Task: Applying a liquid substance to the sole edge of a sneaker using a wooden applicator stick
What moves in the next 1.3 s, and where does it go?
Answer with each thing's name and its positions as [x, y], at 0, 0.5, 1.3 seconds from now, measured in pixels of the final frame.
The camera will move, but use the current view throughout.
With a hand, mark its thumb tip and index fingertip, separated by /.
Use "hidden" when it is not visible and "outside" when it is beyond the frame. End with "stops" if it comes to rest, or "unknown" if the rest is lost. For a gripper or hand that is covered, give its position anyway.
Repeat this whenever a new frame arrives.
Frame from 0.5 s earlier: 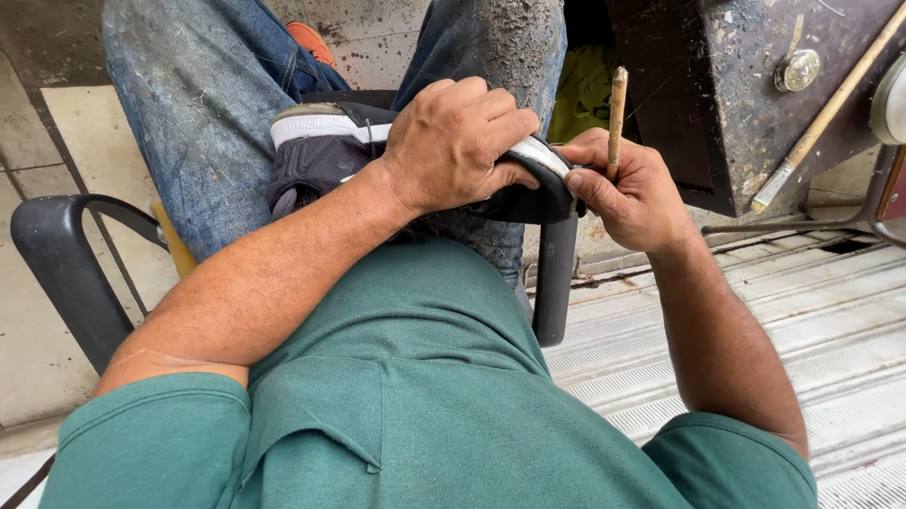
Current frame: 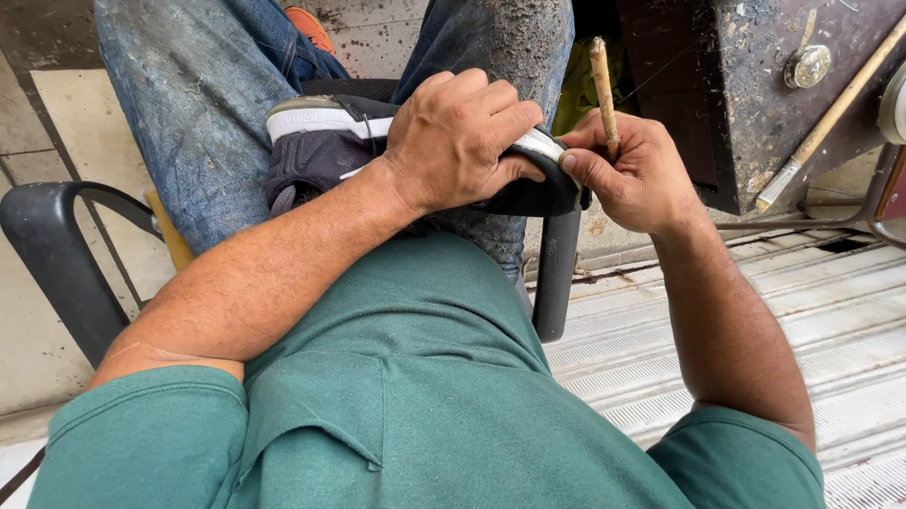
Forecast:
wooden applicator stick: [606, 102] [637, 106] [579, 91]
left hand: [557, 173]/[519, 127] [582, 196]/[547, 116] [579, 192]/[522, 136]
right hand: [564, 156]/[558, 154] [575, 157]/[558, 153] [541, 148]/[578, 159]

